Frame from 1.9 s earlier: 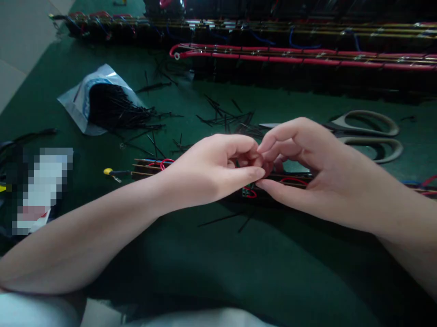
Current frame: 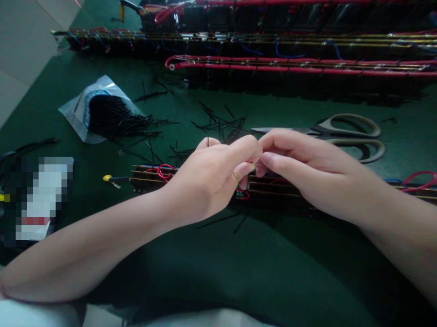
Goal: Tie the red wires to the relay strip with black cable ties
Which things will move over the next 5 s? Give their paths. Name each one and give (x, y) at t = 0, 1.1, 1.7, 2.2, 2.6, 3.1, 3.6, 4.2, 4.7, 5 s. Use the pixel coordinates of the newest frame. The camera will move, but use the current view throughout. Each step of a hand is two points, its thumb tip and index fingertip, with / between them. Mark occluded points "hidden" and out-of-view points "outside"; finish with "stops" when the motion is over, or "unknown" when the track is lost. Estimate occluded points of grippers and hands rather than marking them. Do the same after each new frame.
black relay strip with red wires: (290, 189) (290, 189) (285, 197) (324, 191) (384, 214) (406, 232) (430, 251) (378, 255) (363, 258) (347, 235)
left hand: (247, 160)/(250, 170) (251, 169)/(253, 182) (249, 165)/(247, 170) (257, 161)/(253, 150) (242, 273)/(245, 251) (227, 313)/(224, 301) outside (210, 203)/(199, 189) (200, 204)/(197, 182) (220, 189)/(219, 164)
right hand: (255, 156)/(253, 167) (255, 157)/(252, 166) (252, 157)/(249, 165) (238, 167)/(239, 145) (258, 196)/(258, 175) unknown

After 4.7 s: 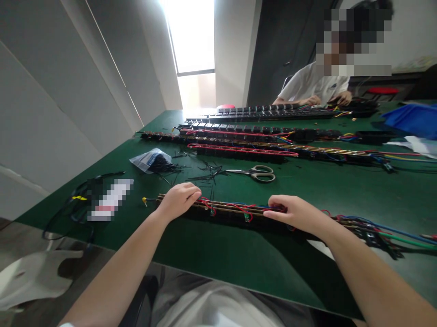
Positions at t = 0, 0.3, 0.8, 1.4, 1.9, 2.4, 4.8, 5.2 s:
black cable tie: hidden hidden hidden hidden hidden hidden (180, 157) (238, 213)
left hand: (202, 197)/(201, 188) (211, 188)/(211, 180) (185, 170)/(184, 163) (179, 174)/(179, 168) (181, 178)/(181, 172) (180, 178)/(181, 173) (179, 158)/(181, 163) (233, 210)/(231, 218)
right hand: (265, 214)/(262, 205) (264, 213)/(262, 205) (264, 213)/(268, 212) (269, 213)/(267, 207) unknown

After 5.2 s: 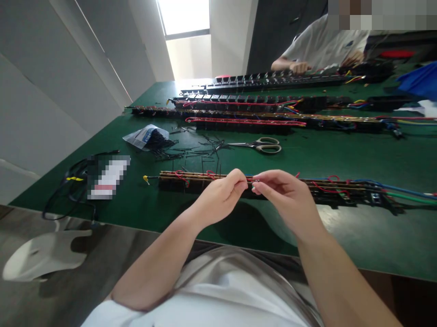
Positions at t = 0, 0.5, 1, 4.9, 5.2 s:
black relay strip with red wires: (280, 190) (279, 189) (276, 196) (260, 214) (259, 215)
black cable tie: (250, 183) (262, 179) (257, 185) (242, 198) (236, 198)
left hand: (245, 180)/(242, 189) (242, 179)/(244, 172) (233, 192)/(233, 182) (220, 201)/(228, 202) (219, 199)/(225, 200)
right hand: (252, 181)/(252, 179) (265, 176)/(264, 176) (266, 191)/(256, 186) unknown

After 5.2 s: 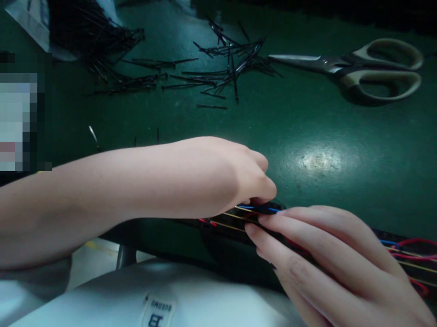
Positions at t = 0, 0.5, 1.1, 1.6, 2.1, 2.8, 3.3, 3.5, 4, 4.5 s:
black relay strip with red wires: (290, 230) (299, 244) (313, 260) (329, 267) (326, 260) (335, 270) (337, 271) stops
black cable tie: (258, 212) (267, 221) (266, 213) (271, 213) (272, 211) (274, 212) (276, 212) (276, 213) stops
left hand: (222, 196)/(234, 208) (243, 188)/(232, 203) (256, 198)/(257, 209) (258, 205)/(264, 216) (255, 200)/(260, 215) (254, 202)/(256, 210) (258, 202)/(259, 211) (260, 205)/(262, 213) (259, 205)/(259, 212) (263, 205)/(260, 211)
right hand: (277, 244)/(245, 230) (285, 233)/(276, 246) (276, 215)/(269, 225) (276, 212)/(278, 226) (277, 214)/(278, 222) (284, 217)/(281, 224) (282, 218)/(282, 221) (284, 221)/(283, 226) (286, 219)/(283, 227) (290, 220)/(282, 226)

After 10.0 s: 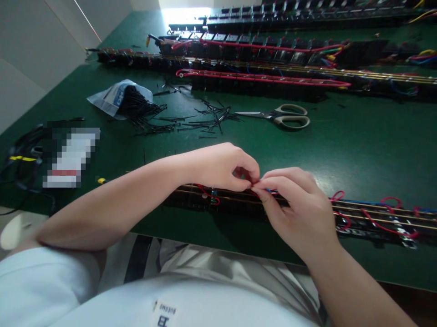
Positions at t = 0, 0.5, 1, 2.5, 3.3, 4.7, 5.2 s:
black relay strip with red wires: (285, 203) (285, 203) (285, 204) (282, 202) (284, 204) (282, 152) hidden
black cable tie: (253, 184) (254, 187) (253, 186) (245, 179) (246, 182) hidden hidden
left hand: (245, 182)/(250, 190) (240, 183)/(242, 191) (242, 185)/(245, 191) (241, 171)/(239, 176) (246, 181)/(241, 180) (235, 138)/(237, 124) unknown
right hand: (259, 183)/(257, 190) (262, 181)/(260, 188) (260, 181)/(257, 186) (261, 187)/(247, 192) (275, 186)/(259, 187) (254, 156)/(258, 144) unknown

